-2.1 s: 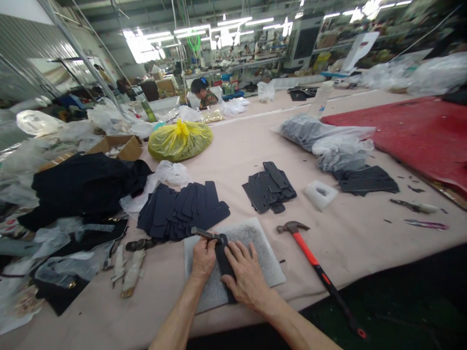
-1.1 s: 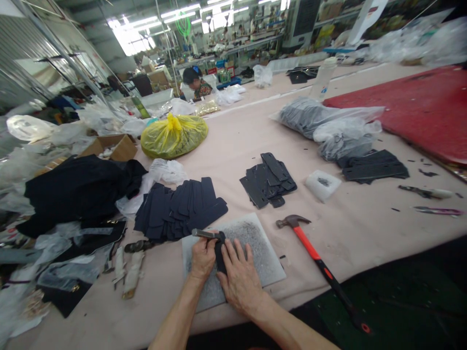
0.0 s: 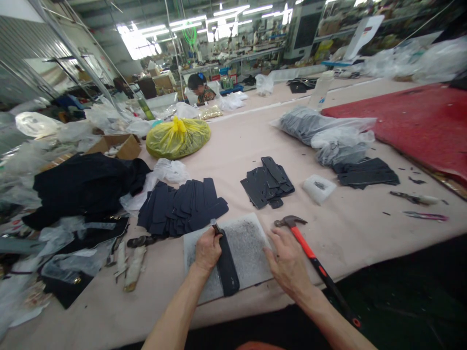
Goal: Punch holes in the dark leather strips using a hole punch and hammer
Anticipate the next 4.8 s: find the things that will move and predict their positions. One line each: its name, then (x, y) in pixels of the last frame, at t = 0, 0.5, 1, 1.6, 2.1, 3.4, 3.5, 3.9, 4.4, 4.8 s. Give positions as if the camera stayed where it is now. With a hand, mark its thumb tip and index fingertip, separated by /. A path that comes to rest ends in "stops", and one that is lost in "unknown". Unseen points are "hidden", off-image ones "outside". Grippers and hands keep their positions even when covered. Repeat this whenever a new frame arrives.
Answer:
claw hammer with orange and black handle: (312, 257) (305, 258) (277, 206) (248, 233) (263, 229) (308, 245) stops
metal hole punch: (217, 231) (218, 229) (218, 228) (220, 231) (217, 227) (200, 235) (201, 234) (192, 236) (199, 238) (204, 243)
dark leather strip: (227, 264) (227, 264) (227, 264) (227, 264) (227, 264) (223, 262) (223, 262) (218, 250) (215, 233) (216, 230)
left hand: (216, 235)/(219, 233) (216, 236)/(220, 232) (216, 235)/(220, 233) (216, 236)/(220, 233) (216, 235)/(219, 233) (208, 238)/(211, 237) (209, 240)/(211, 237) (203, 240)/(205, 240) (208, 243)/(211, 239) (215, 246)/(219, 241)
right hand: (269, 248)/(268, 234) (300, 263)/(305, 269) (274, 227)/(276, 235) (250, 235)/(262, 244) (264, 238)/(274, 246) (222, 285)/(218, 253) (222, 298)/(217, 257) (216, 282)/(213, 244) (228, 254)/(219, 238) (228, 253)/(224, 235)

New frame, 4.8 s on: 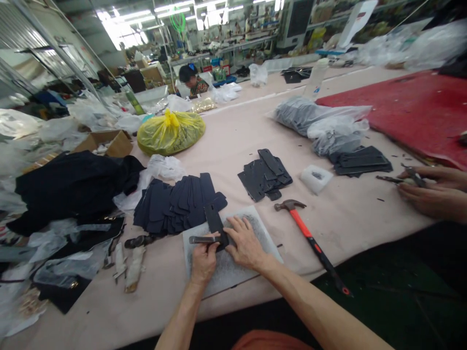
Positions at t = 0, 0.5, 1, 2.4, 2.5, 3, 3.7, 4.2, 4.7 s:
claw hammer with orange and black handle: (308, 236) (308, 236) (308, 236) (261, 220) (289, 177) (342, 177) (294, 223) (305, 240) (305, 240)
metal hole punch: (204, 239) (207, 240) (213, 237) (215, 232) (215, 231) (216, 231) (215, 233) (189, 226) (197, 236)
left hand: (215, 241)/(219, 236) (217, 242)/(220, 235) (219, 241)/(222, 234) (218, 241)/(221, 239) (218, 241)/(221, 238) (218, 241)/(221, 238) (218, 240)/(221, 235) (202, 229)/(205, 229) (205, 240)/(207, 236)
right hand: (229, 247)/(224, 230) (229, 247)/(224, 230) (230, 247)/(223, 231) (268, 236)/(281, 245) (295, 220)/(294, 231) (297, 224)/(287, 235) (282, 239)/(275, 227) (227, 247)/(221, 235) (225, 237)/(219, 231)

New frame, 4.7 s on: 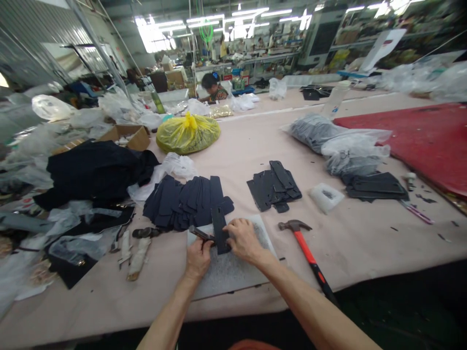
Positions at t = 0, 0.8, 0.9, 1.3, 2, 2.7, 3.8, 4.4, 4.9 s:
metal hole punch: (202, 234) (205, 234) (204, 233) (203, 234) (197, 234) (203, 235) (189, 235) (206, 230) (208, 232)
dark leather strip: (220, 230) (221, 230) (221, 230) (221, 230) (241, 200) (266, 182) stops
dark leather strip: hidden hidden hidden hidden hidden (216, 205) (223, 262) (222, 259) (220, 258)
left hand: (209, 240)/(212, 237) (210, 239)/(215, 234) (210, 239)/(215, 235) (211, 238)/(215, 234) (203, 238)/(207, 236) (206, 240)/(211, 236) (199, 237)/(200, 238) (215, 235)/(217, 232) (216, 236)/(219, 232)
right hand: (229, 240)/(224, 233) (241, 262)/(241, 266) (255, 272)/(255, 274) (297, 269)/(294, 274) (239, 198)/(236, 197) (217, 214)/(213, 208) (221, 268)/(220, 253) (223, 281)/(221, 256) (220, 286)/(219, 257)

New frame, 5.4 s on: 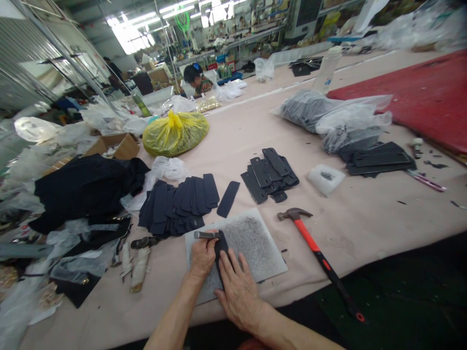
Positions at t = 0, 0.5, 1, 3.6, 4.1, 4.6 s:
claw hammer with orange and black handle: (315, 249) (315, 249) (309, 250) (305, 234) stops
metal hole punch: (207, 234) (211, 232) (217, 229) (210, 231) (201, 229) (201, 237)
dark leather strip: (221, 259) (225, 265) (226, 269) (225, 269) (227, 266) (224, 260)
right hand: (219, 289)/(218, 259) (233, 280)/(227, 259) (307, 263)/(312, 266) (230, 285)/(222, 263) (239, 302)/(225, 262) (231, 293)/(223, 255)

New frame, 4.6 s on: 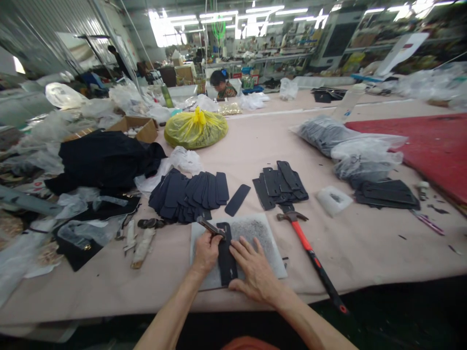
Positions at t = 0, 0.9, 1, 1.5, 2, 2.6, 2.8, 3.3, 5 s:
metal hole punch: (211, 227) (210, 237) (210, 237) (213, 240) (216, 240) (223, 238) (222, 238) (224, 238) hidden
dark leather strip: (227, 255) (222, 229) (222, 229) (222, 227) (222, 227) (222, 229) (222, 229) (222, 229) hidden
left hand: (218, 235)/(222, 232) (221, 242)/(224, 239) (221, 242)/(225, 239) (223, 244)/(226, 240) (224, 245)/(228, 240) (224, 245)/(228, 238) (224, 245)/(227, 238) (223, 246)/(227, 245) unknown
right hand: (232, 285)/(229, 248) (231, 252)/(229, 233) (231, 252)/(229, 233) (231, 252)/(230, 233) (232, 252)/(230, 233) (269, 239)/(267, 225) (310, 252)/(312, 245) (302, 232)/(299, 246) unknown

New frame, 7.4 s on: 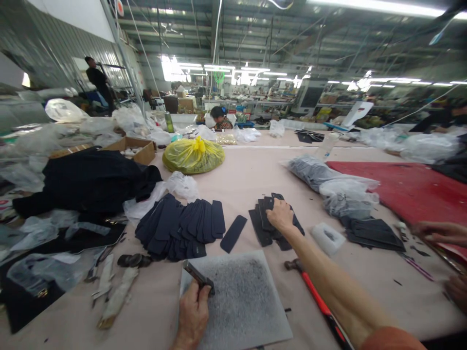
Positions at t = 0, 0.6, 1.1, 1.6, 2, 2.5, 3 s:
metal hole punch: (198, 277) (197, 277) (197, 275) (198, 273) (214, 260) stops
dark leather strip: (233, 233) (232, 238) (236, 305) (225, 296) (224, 302) (229, 311) (229, 308)
left hand: (205, 285)/(208, 281) (206, 285)/(208, 279) (207, 284)/(209, 283) (207, 283)/(209, 281) (219, 267)/(222, 264) stops
right hand: (266, 210)/(268, 201) (241, 235)/(237, 233) (254, 292)/(238, 286) (230, 322)/(227, 288) (223, 327)/(226, 291) outside/(228, 296) outside/(229, 294)

